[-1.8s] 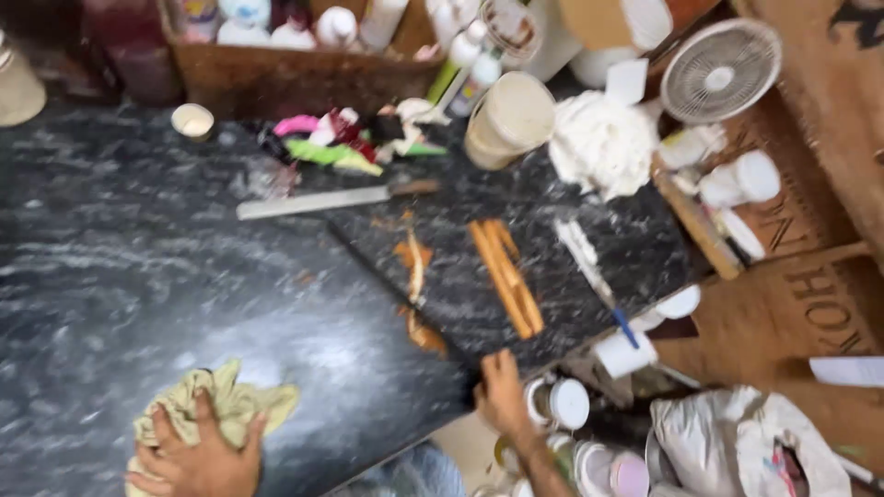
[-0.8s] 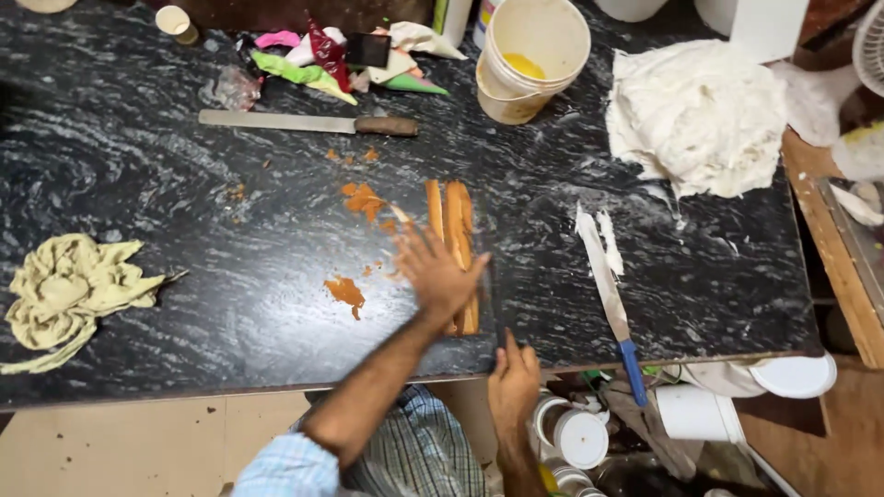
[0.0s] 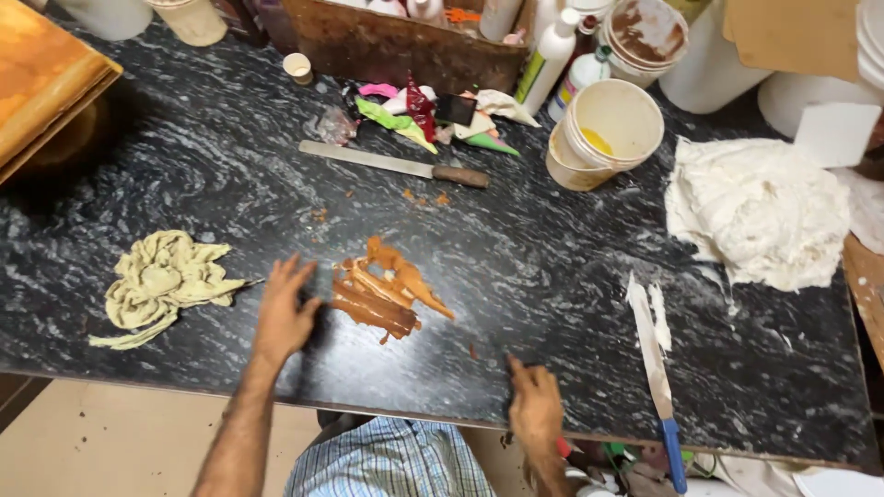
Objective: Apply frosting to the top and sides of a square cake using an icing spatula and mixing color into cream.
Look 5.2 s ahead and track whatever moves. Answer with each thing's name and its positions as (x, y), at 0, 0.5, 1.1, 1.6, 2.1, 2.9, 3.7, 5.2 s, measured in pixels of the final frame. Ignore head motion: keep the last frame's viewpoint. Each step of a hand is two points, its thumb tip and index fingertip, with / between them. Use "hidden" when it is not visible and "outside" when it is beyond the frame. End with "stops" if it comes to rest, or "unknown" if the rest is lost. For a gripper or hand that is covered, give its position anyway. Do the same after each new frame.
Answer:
pale green cloth: (166, 279) (166, 279) (166, 267) (131, 179) stops
long red-handled knife: (490, 338) (469, 269) (393, 249) (580, 276) (527, 266) (447, 269) (349, 347) (457, 314)
bunch of cake trimmings: (383, 290) (383, 290) (383, 290) (383, 290) (383, 290) (383, 290) (236, 465) (127, 462)
dark metal baking tray: hidden hidden hidden hidden hidden (206, 444) (261, 449) (161, 450)
left hand: (316, 297)/(307, 261) (246, 334)/(220, 319) (202, 295)/(141, 296) (92, 258)/(17, 259) (227, 367)/(211, 377) (206, 465)/(201, 469) outside/(236, 494) (176, 496)/(181, 486)
right hand: (521, 382)/(513, 358) (497, 301)/(486, 282) (434, 258)/(415, 247) (589, 362)/(593, 343) (531, 349)/(530, 329) (463, 343)/(464, 321) (395, 379)/(381, 372) (543, 339)/(519, 321)

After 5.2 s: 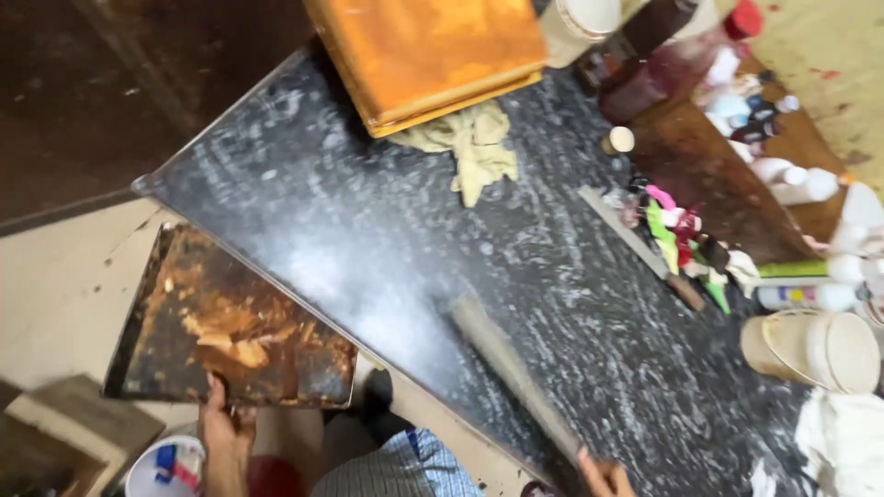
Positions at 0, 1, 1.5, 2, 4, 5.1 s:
pale green cloth: (470, 141) (371, 279) (314, 324) (391, 312) (532, 419) (579, 496)
long red-handled knife: (532, 398) (624, 258) stops
square cake on gold board: (428, 44) (428, 44) (428, 44) (428, 44) (419, 226) (382, 182)
right hand: (606, 486)/(599, 456) (384, 286)/(365, 259) (312, 329)/(307, 305) (351, 332)/(361, 313) outside outside

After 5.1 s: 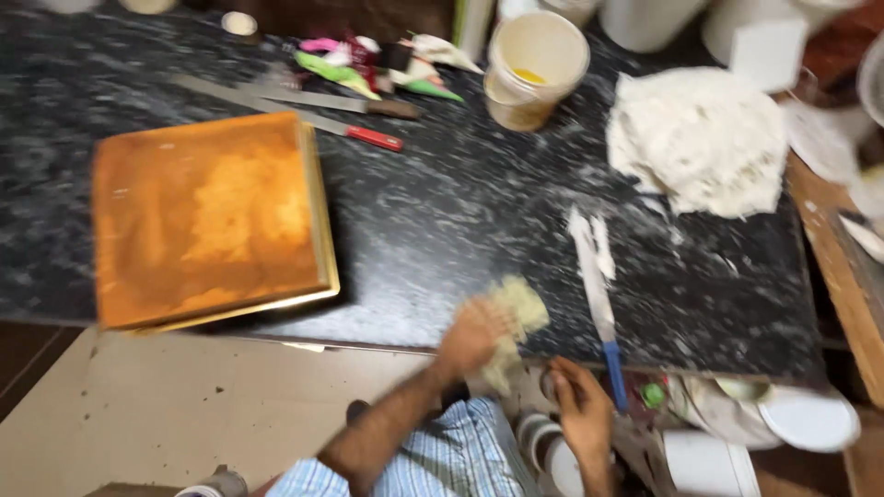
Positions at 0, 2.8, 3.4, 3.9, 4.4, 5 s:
pale green cloth: (511, 315) (336, 299) (346, 294) (345, 317) (348, 314) (359, 316)
blue-handled icing spatula: (597, 304) (746, 247) (705, 299) (572, 350) (644, 328) (505, 308)
right hand: (560, 377)/(559, 361) (720, 274)/(722, 255) (666, 361)/(677, 334) (607, 391)/(591, 354) (636, 390)/(654, 344) (528, 366)/(547, 341)

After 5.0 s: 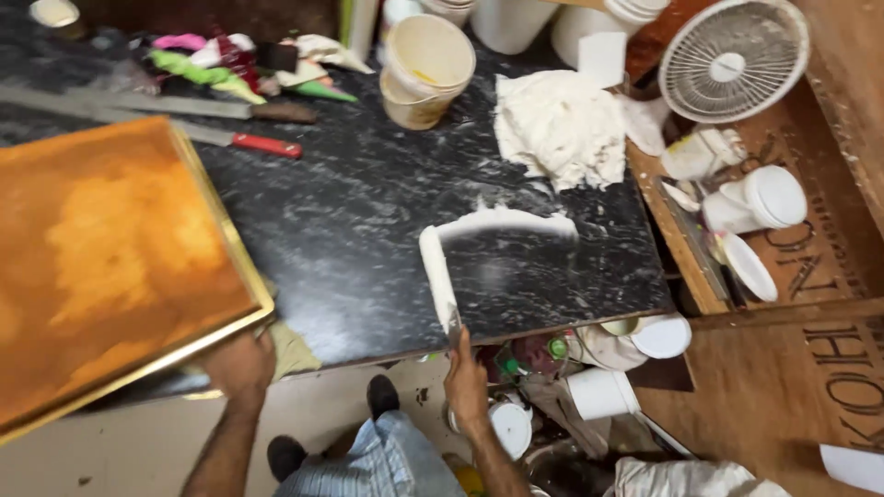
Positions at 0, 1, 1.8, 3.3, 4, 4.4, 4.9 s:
pale green cloth: (283, 348) (305, 340) (252, 362) outside stops
square cake on gold board: (97, 262) (97, 262) (97, 262) (240, 242) (204, 248) (190, 243) (191, 254)
blue-handled icing spatula: (446, 304) (488, 324) (531, 308) (277, 312) (279, 311) (315, 235) (293, 218)
left hand: (267, 325)/(238, 304) (290, 317)/(253, 291) (258, 373)/(228, 359) (184, 392)/(187, 349) (67, 414)/(115, 358) (15, 459)/(94, 369) (36, 410)/(89, 339)
right hand: (459, 355)/(471, 329) (495, 356)/(486, 360) (544, 339)/(550, 318) (347, 346)/(329, 323) (356, 329)/(317, 306) (368, 300)/(350, 267) (345, 262)/(326, 235)

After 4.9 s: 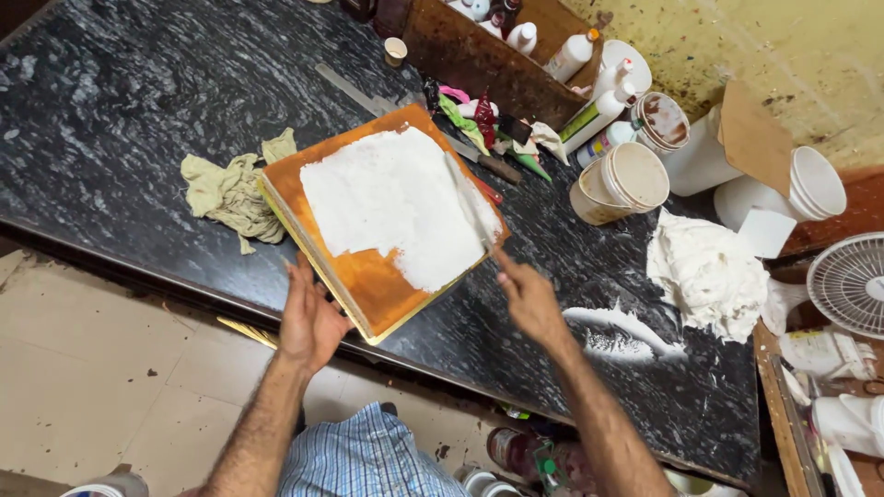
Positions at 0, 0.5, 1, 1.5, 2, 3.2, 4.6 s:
square cake on gold board: (387, 218) (378, 203) (368, 215) (385, 210) (380, 220) (380, 209) (371, 219)
blue-handled icing spatula: (481, 228) (508, 268) (434, 324) (447, 245) (519, 243) (513, 252) (531, 248)
left hand: (287, 266)/(315, 240) (271, 314)/(323, 285) (259, 259)/(305, 233) (309, 265)/(337, 247) (238, 299)/(292, 273) (261, 314)/(310, 285) (235, 306)/(302, 265)
right hand: (501, 279)/(495, 253) (527, 316)/(515, 284) (462, 395)/(461, 356) (478, 292)/(470, 262) (519, 307)/(520, 276) (522, 313)/(513, 282) (535, 308)/(539, 279)

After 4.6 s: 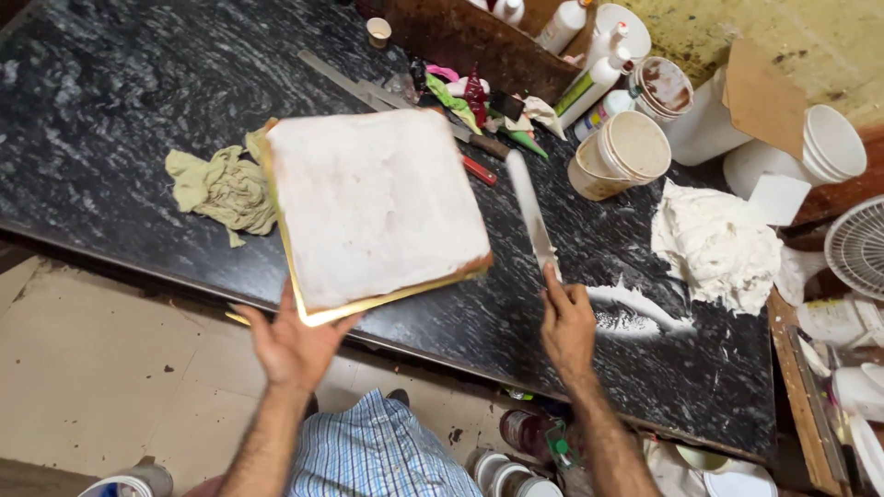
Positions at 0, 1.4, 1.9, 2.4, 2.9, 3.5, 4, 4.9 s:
square cake on gold board: (373, 211) (353, 216) (353, 216) (353, 216) (378, 195) (375, 200) (376, 199) (418, 215)
blue-handled icing spatula: (536, 232) (648, 391) (709, 481) (630, 425) (521, 341) (578, 371) (652, 410) (458, 247)
right hand: (543, 294)/(545, 265) (628, 433)/(649, 416) outside (615, 466)/(605, 466) (517, 406)/(534, 383) (554, 420)/(576, 394) (652, 455)/(668, 434) (501, 306)/(488, 274)

